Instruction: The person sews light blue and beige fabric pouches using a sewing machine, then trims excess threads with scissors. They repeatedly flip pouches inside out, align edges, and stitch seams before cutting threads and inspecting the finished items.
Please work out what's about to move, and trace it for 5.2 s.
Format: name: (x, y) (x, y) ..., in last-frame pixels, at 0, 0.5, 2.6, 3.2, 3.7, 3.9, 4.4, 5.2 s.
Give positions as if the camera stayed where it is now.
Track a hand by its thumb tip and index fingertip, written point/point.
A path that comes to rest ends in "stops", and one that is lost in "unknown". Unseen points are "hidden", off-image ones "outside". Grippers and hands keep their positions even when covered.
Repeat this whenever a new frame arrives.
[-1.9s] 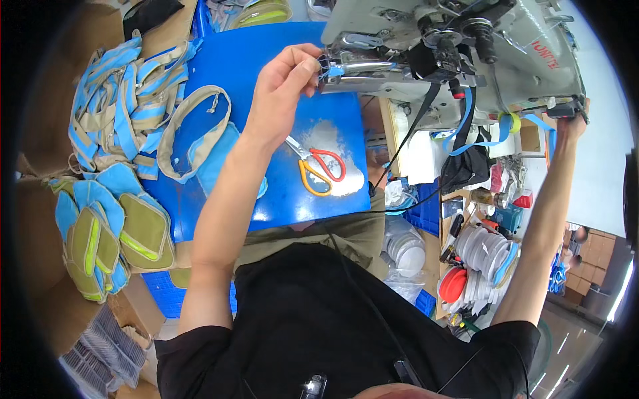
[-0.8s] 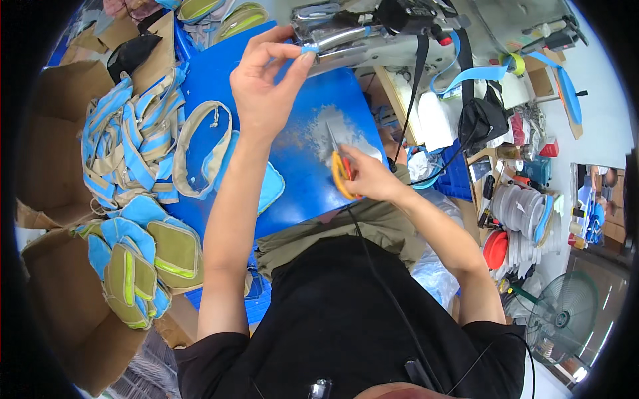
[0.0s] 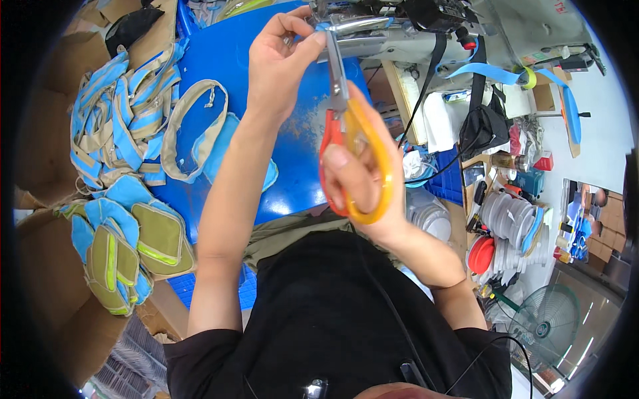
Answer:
scissors with red and yellow handles: (344, 125) (334, 151) (340, 133) stops
blue and beige zipper band loop: (192, 130) (192, 130) (230, 188) (285, 189) (293, 180) (286, 179) (379, 208) (330, 258)
light blue and green mesh pouch panel: (228, 150) (228, 150) (228, 150) (228, 150) (228, 150) (228, 150) (248, 170) (232, 109)
left hand: (316, 40)/(309, 31) (194, 111)/(189, 108) (125, 151)/(141, 130) (261, 167)/(287, 137) (273, 159)/(264, 112) (267, 152)/(269, 115) (217, 190)/(225, 173) (226, 130)/(225, 109)
right hand: (328, 148)/(343, 90) (340, 164)/(336, 131) (331, 233)/(337, 225) (316, 212)/(317, 199) (329, 206)/(328, 197) (333, 196)/(330, 190) (382, 212)/(383, 203) (354, 283)/(349, 278)

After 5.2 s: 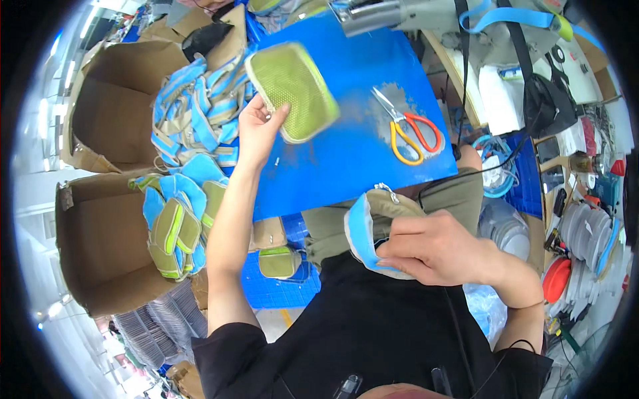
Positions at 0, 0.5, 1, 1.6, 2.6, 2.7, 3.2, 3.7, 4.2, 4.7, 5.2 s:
blue and beige zipper band loop: (371, 229) (359, 216) (351, 163) (352, 167) (345, 174) (342, 175) (335, 188) (333, 161) (326, 72) (332, 51) (329, 45)
light blue and green mesh pouch panel: (294, 93) (305, 105) (336, 118) (349, 114) (349, 145) (346, 146) (335, 153) (361, 126) (385, 102) (369, 73) (363, 71)
left hand: (288, 110)/(287, 93) (290, 128)/(290, 118) (321, 128)/(316, 119) (339, 146)/(333, 142) (320, 154)/(308, 155) (318, 156)/(304, 157) (305, 170)/(289, 171) (308, 118)/(286, 116) (319, 24)/(320, 14) outside (309, 12)/(311, 17)
right hand: (393, 263)/(388, 256) (386, 247)/(382, 242) (375, 152)/(375, 143) (378, 157)/(383, 149) (375, 163)/(397, 162) (374, 164)/(398, 163) (369, 175)/(398, 177) (369, 147)/(365, 134) (350, 46)/(339, 53) (352, 16)/(346, 23) (358, 26)/(348, 31)

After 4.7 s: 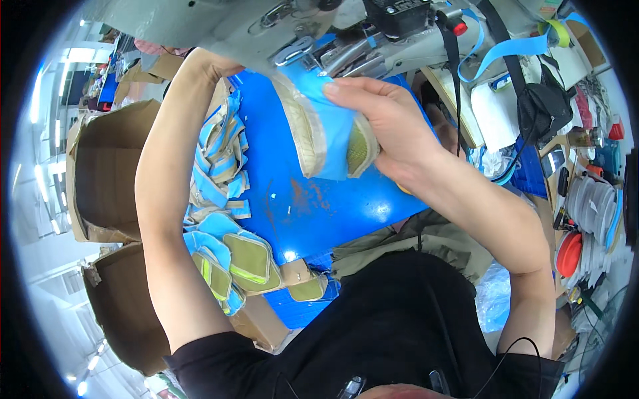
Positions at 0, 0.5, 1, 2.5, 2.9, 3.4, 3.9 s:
light blue and green mesh pouch panel: (361, 145) (355, 145) (355, 132) hidden hidden hidden (345, 140)
left hand: (305, 49)/(312, 28) (285, 88)/(288, 87) (321, 88)/(325, 80) (351, 136)/(348, 130) (333, 110)/(334, 102) (335, 118)/(331, 106) (326, 114)/(329, 105)
right hand: (332, 89)/(326, 91) (341, 100)/(330, 97) (338, 101)/(328, 97) (338, 129)/(343, 115) (329, 104)/(332, 88) (322, 116)/(332, 101) (331, 112)/(332, 94)

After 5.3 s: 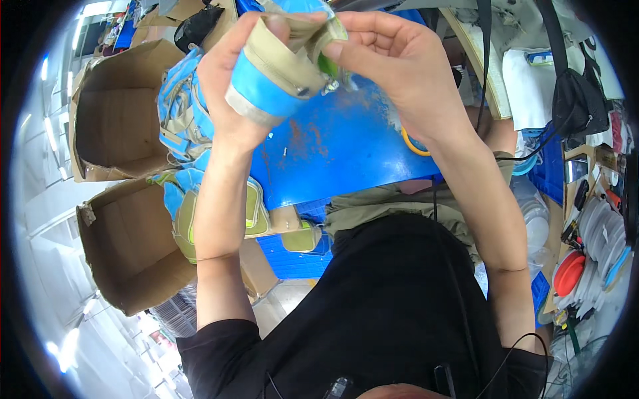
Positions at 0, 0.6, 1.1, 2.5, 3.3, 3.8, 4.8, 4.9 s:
blue and beige zipper band loop: (275, 72) (284, 51) (260, 47) (288, 56) (316, 51) (323, 55) (323, 64) (325, 60)
light blue and green mesh pouch panel: (329, 58) (324, 32) (323, 37) (323, 28) (329, 7) (332, 6) (378, 103) (379, 99)
left hand: (302, 38)/(301, 35) (299, 24)/(295, 6) outside (270, 4)/(299, 3) (325, 16)/(311, 2) (331, 14)/outside (337, 22)/(330, 16) (336, 18)/(329, 12)
right hand: (344, 46)/(329, 27) (321, 31)/(325, 15) (320, 37)/(318, 21) (314, 35)/(332, 19) (332, 46)/(338, 28) (340, 32)/(336, 17) (363, 76)/(352, 58) (362, 72)/(351, 52)

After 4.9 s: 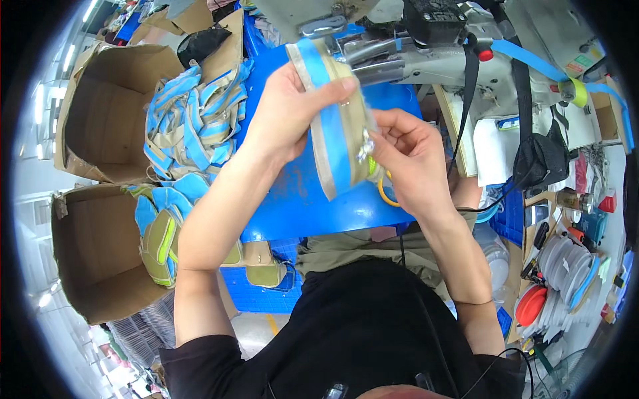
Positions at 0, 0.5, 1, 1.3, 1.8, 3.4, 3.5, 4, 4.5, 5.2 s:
blue and beige zipper band loop: (334, 120) (323, 110) (329, 119) (331, 117) (326, 102) (316, 84) (317, 83) (319, 89) (313, 85) (324, 102)
light blue and green mesh pouch panel: (372, 160) (360, 116) (362, 120) (366, 115) (359, 99) hidden hidden hidden hidden (353, 107)
left hand: (351, 86)/(345, 76) (319, 102)/(321, 91) (344, 106)/(346, 102) (352, 100)/(354, 100) (343, 79)/(344, 81) (329, 87)/(331, 75) (333, 89)/(333, 76) (330, 74)/(328, 64) (327, 83)/(322, 61) (337, 78)/(329, 61)
right hand: (363, 136)/(356, 116) (355, 131)/(351, 114) (360, 141)/(357, 129) (365, 145)/(364, 135) (356, 128)/(355, 119) (342, 103)/(350, 87) (343, 102)/(350, 88) (342, 96)/(346, 80) (340, 99)/(347, 84) (345, 99)/(344, 85)

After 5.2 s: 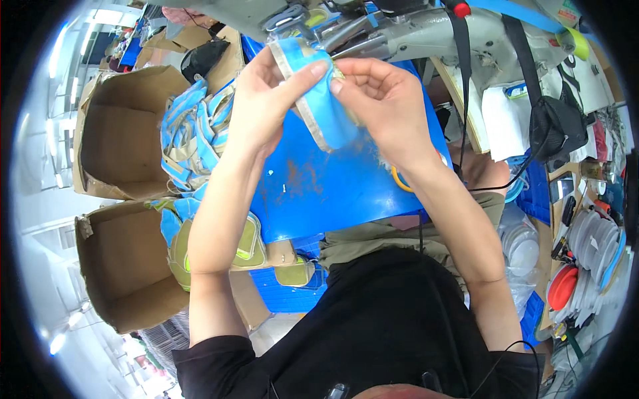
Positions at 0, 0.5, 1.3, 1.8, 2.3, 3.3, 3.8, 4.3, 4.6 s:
blue and beige zipper band loop: (315, 95) (304, 101) (316, 92) (307, 107) (315, 95) (306, 102) (311, 94) (300, 97) (302, 100)
light blue and green mesh pouch panel: (344, 95) (334, 102) (350, 89) (336, 99) (349, 93) (329, 87) (335, 73) (324, 112) (319, 86)
left hand: (321, 69)/(313, 54) (293, 66)/(306, 64) (309, 60)/(317, 60) (283, 66)/(307, 63) (324, 71)/(328, 74) (287, 69)/(302, 67) (321, 83)/(321, 72) (299, 66)/(304, 60) (284, 63)/(292, 56)
right hand: (333, 88)/(332, 74) (336, 106)/(328, 92) (343, 95)/(336, 85) (335, 95)/(325, 82) (343, 107)/(337, 92) (337, 92)/(333, 72) (342, 93)/(339, 79) (319, 95)/(324, 88) (325, 96)/(324, 85)

